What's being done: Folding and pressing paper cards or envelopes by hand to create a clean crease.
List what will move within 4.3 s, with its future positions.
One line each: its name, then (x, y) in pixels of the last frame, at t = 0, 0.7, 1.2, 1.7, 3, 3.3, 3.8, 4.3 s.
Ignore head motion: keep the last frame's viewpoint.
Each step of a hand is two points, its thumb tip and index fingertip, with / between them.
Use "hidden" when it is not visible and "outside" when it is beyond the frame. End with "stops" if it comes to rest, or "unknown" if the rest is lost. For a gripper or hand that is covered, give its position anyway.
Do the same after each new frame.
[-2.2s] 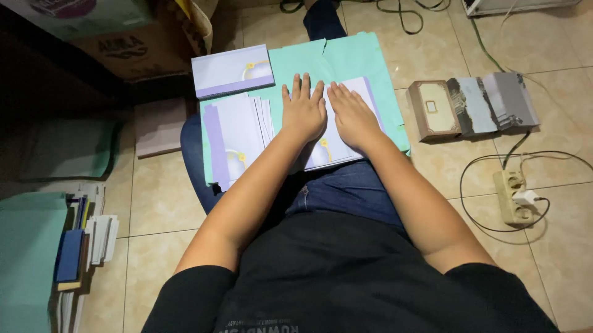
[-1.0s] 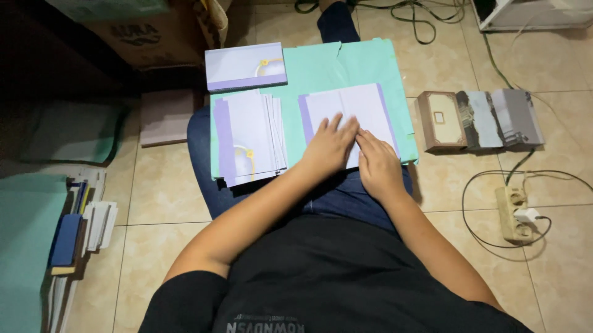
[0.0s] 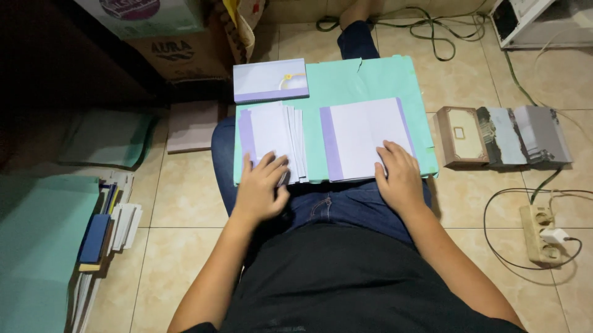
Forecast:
lavender card with gold ornament: (367, 139) (368, 134) (368, 135) (341, 138) (339, 143) stops
left hand: (282, 187)/(288, 169) (360, 148)/(366, 127) (367, 129)/(364, 124) (356, 139)/(353, 107) (353, 124)/(356, 102) stops
right hand: (377, 163)/(378, 149) (392, 151)/(404, 134) (370, 164)/(389, 143) (376, 164)/(362, 143) (370, 138)/(361, 115) (372, 161)/(362, 137) (372, 151)/(365, 128) (367, 140)/(361, 118)

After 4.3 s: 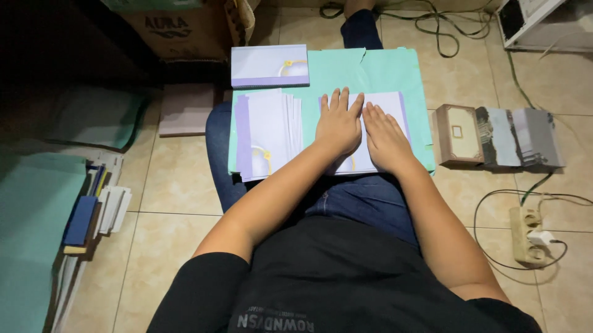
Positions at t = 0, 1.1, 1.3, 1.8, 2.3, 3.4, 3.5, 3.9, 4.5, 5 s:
left hand: (355, 115)/(360, 96) (352, 114)/(347, 94) (352, 114)/(347, 94) (359, 116)/(362, 96) (362, 114)/(361, 93) (359, 114)/(357, 94) (359, 116)/(357, 95) (363, 121)/(362, 99) (364, 126)/(363, 103) (368, 160)/(355, 127)
right hand: (370, 132)/(364, 110) (374, 131)/(368, 110) (372, 120)/(366, 99) (373, 137)/(368, 114) (373, 143)/(370, 119) (374, 141)/(370, 117) (374, 144)/(370, 121) (370, 124)/(367, 102) (371, 139)/(368, 116) (376, 136)/(372, 114)

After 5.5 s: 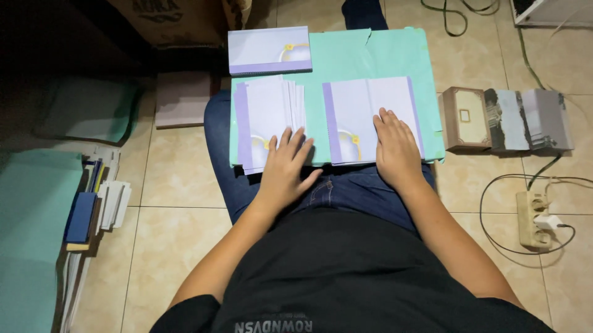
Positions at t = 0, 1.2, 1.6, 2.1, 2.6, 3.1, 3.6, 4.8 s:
lavender card with gold ornament: (349, 121) (347, 120) (347, 122) (343, 131) (320, 121) (261, 127) (254, 129) (254, 129)
left hand: (320, 170)/(312, 139) (267, 159)/(253, 141) (266, 159)/(252, 142) (340, 176)/(337, 137) (307, 148)/(324, 125) (295, 158)/(292, 140) (371, 136)/(368, 109) (364, 114)/(365, 113)
right hand: (382, 137)/(375, 117) (346, 148)/(375, 102) (345, 155)/(378, 115) (350, 146)/(365, 125) (372, 134)/(369, 131) (382, 136)/(415, 118) (383, 132)/(411, 116) (359, 161)/(367, 133)

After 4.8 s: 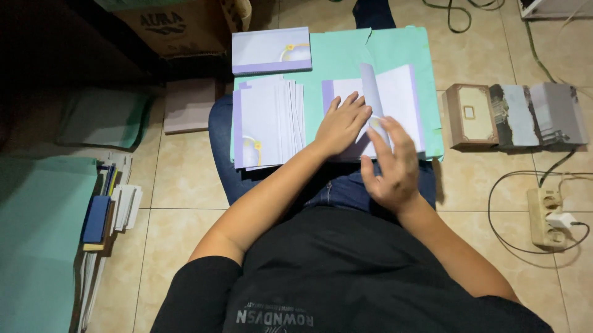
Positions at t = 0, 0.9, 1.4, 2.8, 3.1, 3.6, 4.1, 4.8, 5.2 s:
lavender card with gold ornament: (365, 111) (351, 117) (345, 119) stops
left hand: (367, 109)/(369, 108) (349, 111)/(344, 79) (360, 120)/(364, 96) (359, 105)/(359, 80) (357, 105)/(356, 79) (358, 105)/(361, 81) stops
right hand: (360, 156)/(368, 128) (380, 143)/(368, 121) (379, 145)/(367, 119) (376, 131)/(365, 106) (373, 108)/(365, 84) (373, 105)/(367, 82) (375, 132)/(365, 108) (375, 137)/(368, 112) (373, 116)/(370, 90)

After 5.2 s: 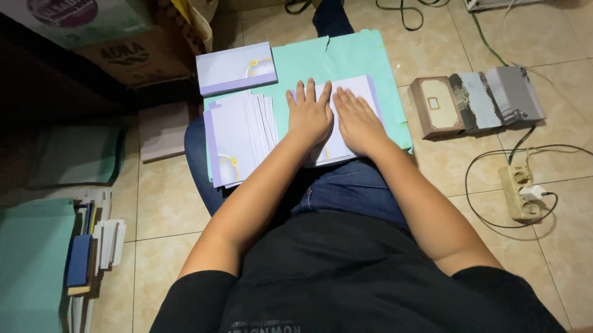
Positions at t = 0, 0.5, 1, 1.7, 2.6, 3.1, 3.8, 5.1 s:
right hand: (343, 118)/(336, 95) (342, 109)/(333, 88) (351, 142)/(341, 119) (352, 138)/(337, 115) (343, 110)/(335, 87) (353, 145)/(339, 122) (348, 129)/(335, 107) (352, 140)/(344, 116)

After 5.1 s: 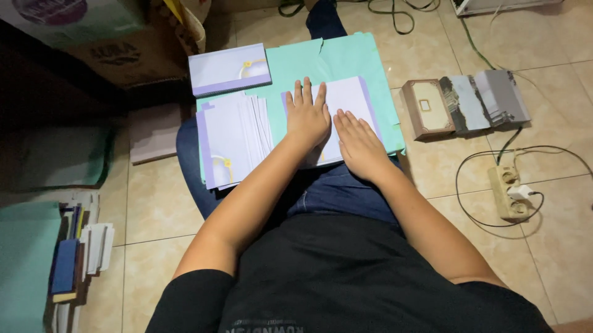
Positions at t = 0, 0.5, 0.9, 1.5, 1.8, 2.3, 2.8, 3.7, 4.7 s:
lavender card with gold ornament: (309, 127) (310, 122) (307, 135) (237, 140) stops
lavender card with gold ornament: hidden hidden (332, 114) (332, 114) (331, 121) (334, 122) (320, 122) (312, 128) (311, 128)
left hand: (325, 106)/(323, 86) (340, 139)/(336, 113) (319, 170)/(336, 140) (286, 172)/(279, 146) (320, 130)/(306, 107) (335, 141)/(326, 115) (318, 127)/(326, 111) (328, 109)/(328, 89) (324, 108)/(320, 86)
right hand: (343, 141)/(335, 116) (337, 101)/(326, 81) (343, 97)/(335, 80) (357, 126)/(379, 113) (360, 127)/(380, 114) (362, 131)/(382, 117) (342, 144)/(329, 129) (343, 132)/(332, 108) (339, 123)/(332, 99)

